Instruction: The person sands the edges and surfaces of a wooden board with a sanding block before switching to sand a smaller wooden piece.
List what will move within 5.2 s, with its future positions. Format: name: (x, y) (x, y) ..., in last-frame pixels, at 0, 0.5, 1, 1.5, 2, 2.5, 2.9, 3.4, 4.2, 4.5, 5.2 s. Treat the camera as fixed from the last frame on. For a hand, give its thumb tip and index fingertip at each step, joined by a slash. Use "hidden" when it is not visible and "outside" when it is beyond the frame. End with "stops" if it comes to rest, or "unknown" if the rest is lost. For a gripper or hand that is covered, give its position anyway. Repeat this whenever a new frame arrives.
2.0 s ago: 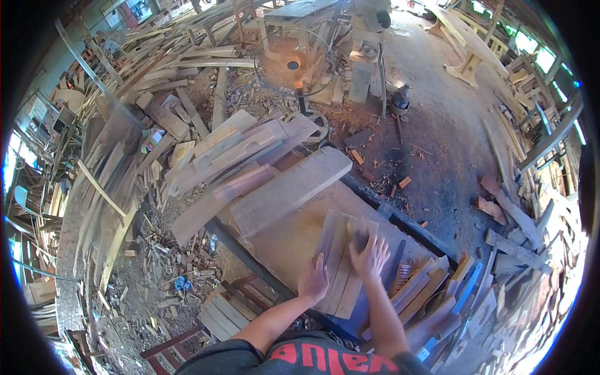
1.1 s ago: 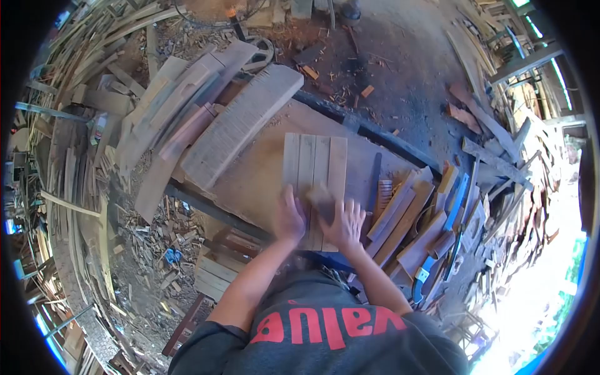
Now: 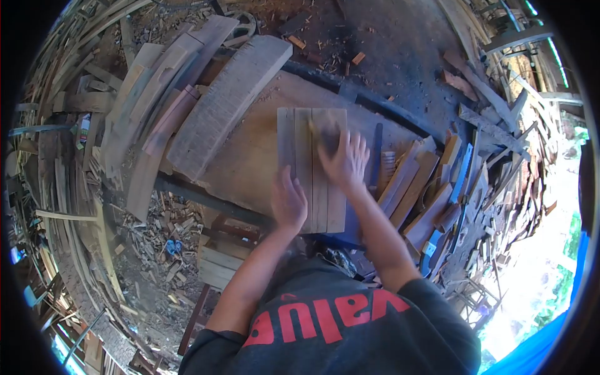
sanding block: (329, 138) (329, 143) (330, 136) (330, 136) (328, 135) (326, 126) (326, 164) (328, 151) (325, 169) (327, 120) (326, 165)
left hand: (296, 181)/(286, 166) (295, 180)/(286, 165) (296, 180)/(288, 164) (296, 180)/(287, 165) (294, 181)/(287, 166) (295, 180)/(287, 165) (296, 180)/(289, 165) (296, 181)/(286, 166) (294, 176)/(288, 168) (296, 179)/(300, 175) (289, 154)/(302, 155)
right hand: (323, 148)/(344, 133) (325, 157)/(345, 143) (324, 145)/(345, 130) (325, 149)/(346, 133) (323, 146)/(343, 131) (320, 134)/(341, 120) (323, 176)/(343, 158) (322, 163)/(342, 147) (320, 183)/(341, 168) (319, 129)/(342, 113) (320, 175)/(343, 163)

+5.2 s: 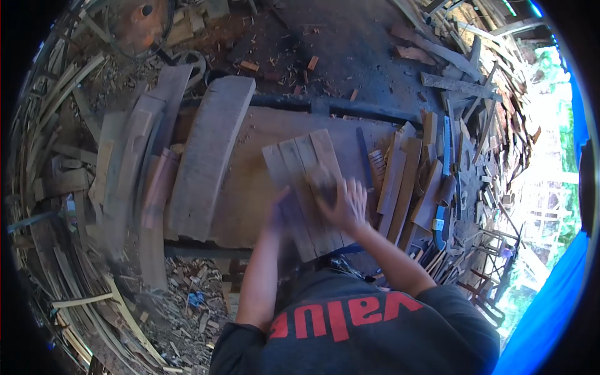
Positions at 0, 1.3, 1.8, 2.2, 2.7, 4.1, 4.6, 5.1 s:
slatted wooden board: (307, 195) (319, 191) (318, 195) (317, 193) (315, 191) (310, 191) stops
sanding block: (324, 187) (364, 197) (376, 208) (375, 216) (353, 207) (343, 212) (327, 171) (327, 175)
left hand: (286, 188)/(297, 183) (311, 182)/(308, 177) (331, 186)/(287, 166) (327, 189)/(304, 166) (319, 173)/(313, 155) (351, 198)/(345, 192) (336, 139)/(326, 150) (336, 151)/(327, 162)
right hand: (322, 199)/(339, 181) (367, 193)/(357, 192) (379, 204)/(369, 205) (380, 216)/(368, 213) (349, 215)/(361, 209) (334, 218)/(341, 199) (319, 183)/(329, 157) (320, 182)/(328, 156)

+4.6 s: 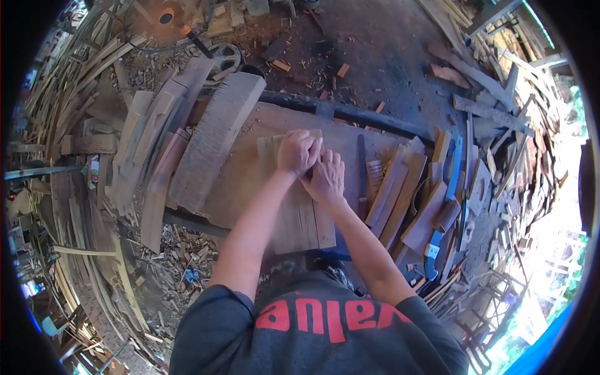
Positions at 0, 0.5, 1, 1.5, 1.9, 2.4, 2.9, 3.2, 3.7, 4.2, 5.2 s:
sanding block: (310, 169) (310, 173) (312, 186) hidden hidden hidden hidden hidden hidden hidden hidden
left hand: (320, 139)/(311, 148) (322, 151)/(310, 160) (324, 157)/(314, 165) (330, 189)/(320, 197) (326, 161)/(316, 170) (329, 188)/(318, 197) (333, 200)/(321, 208) (326, 147)/(316, 155) (327, 182)/(314, 192) (331, 182)/(321, 191) (334, 183)/(320, 192)
right hand: (302, 180)/(317, 156) (304, 179)/(316, 155) (304, 186)/(323, 161) (311, 217)/(329, 192) (309, 192)/(323, 168) (310, 220)/(325, 195) (308, 228)/(323, 204) (305, 173)/(319, 152) (307, 212)/(324, 186) (309, 224)/(329, 195) (309, 213)/(330, 187)

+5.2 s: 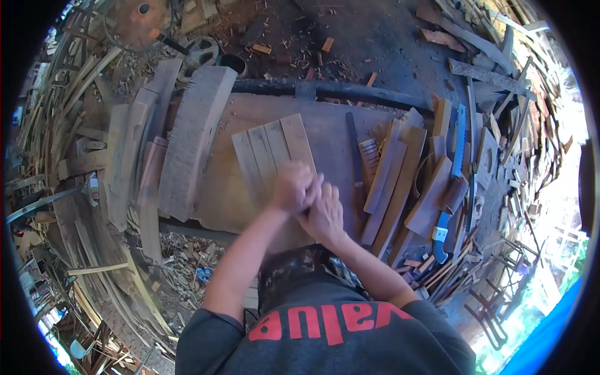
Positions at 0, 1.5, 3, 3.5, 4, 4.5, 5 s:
sanding block: hidden hidden (302, 147) (310, 183) (311, 199) (307, 192) (305, 166)
left hand: (320, 174)/(305, 186) (322, 161)/(307, 174) (315, 119)/(301, 133) (318, 145)/(304, 158) (328, 169)/(311, 178) (324, 158)/(308, 166) (317, 123)/(303, 131)
right hand: (298, 209)/(317, 178) (301, 198)/(320, 165) (296, 157)/(312, 128) (303, 182)/(317, 160) (305, 198)/(321, 169) (301, 189)/(318, 164) (295, 157)/(312, 135)

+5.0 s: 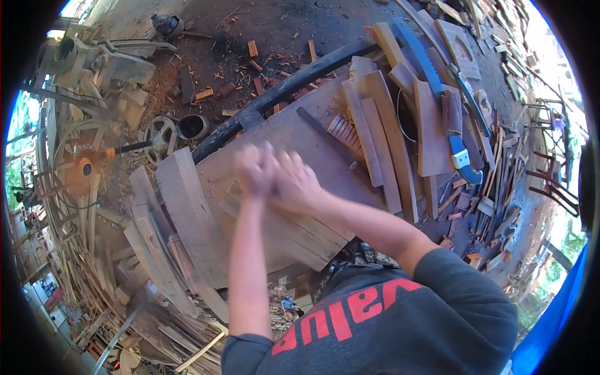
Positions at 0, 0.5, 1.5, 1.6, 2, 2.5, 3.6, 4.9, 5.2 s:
slatted wooden board: (286, 219) (286, 219) (286, 219) (286, 219) (286, 219) (286, 219) (236, 175) (279, 209) (274, 211)
sanding block: (284, 193) (267, 173) (318, 216) (310, 213) (312, 214) (295, 203) (274, 196) (319, 194) (242, 186)
left hand: (270, 147)/(264, 164) (263, 136)/(259, 156) (311, 181)/(303, 201) (303, 175)/(298, 192) (306, 178)/(299, 199) (286, 167)/(281, 185) (260, 169)/(263, 187) (233, 236)/(219, 248) (264, 258)/(259, 271)
right hand: (273, 190)/(274, 160) (271, 184)/(273, 159) (315, 222)/(311, 190) (306, 217)/(303, 184) (309, 223)/(308, 189) (292, 209)/(288, 174) (281, 212)/(271, 185) (310, 187)/(311, 191) (233, 197)/(238, 183)

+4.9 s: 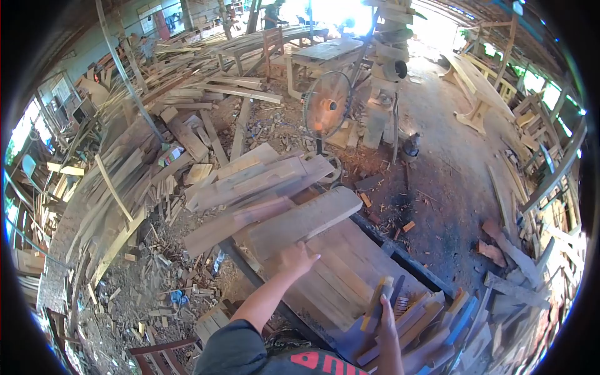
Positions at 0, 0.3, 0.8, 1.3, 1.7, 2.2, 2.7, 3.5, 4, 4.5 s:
slatted wooden board: (333, 286) (328, 284) (354, 295) (351, 290) (354, 291) (351, 289) (355, 289) (351, 297) stops
sanding block: (377, 305) (371, 258) (390, 302) (387, 336) (367, 327) (361, 319) (326, 294) (320, 302) (322, 310) (323, 310)
left hand: (319, 257)/(299, 245) (302, 283)/(280, 280) (315, 296)/(304, 289) (329, 293)/(325, 284) (332, 299)/(333, 294) (331, 300)/(334, 300) (313, 296)/(320, 299) (302, 290)/(307, 287) (304, 303)/(311, 304) (307, 305)/(313, 306)
right hand: (384, 297)/(373, 300) (367, 255)/(367, 255) (389, 295)/(388, 294) (390, 332)/(386, 331) (365, 322)/(369, 328) (358, 313)/(362, 324) (317, 299)/(333, 302) (313, 314)/(329, 305) (316, 316)/(332, 307) (318, 313)/(334, 302)

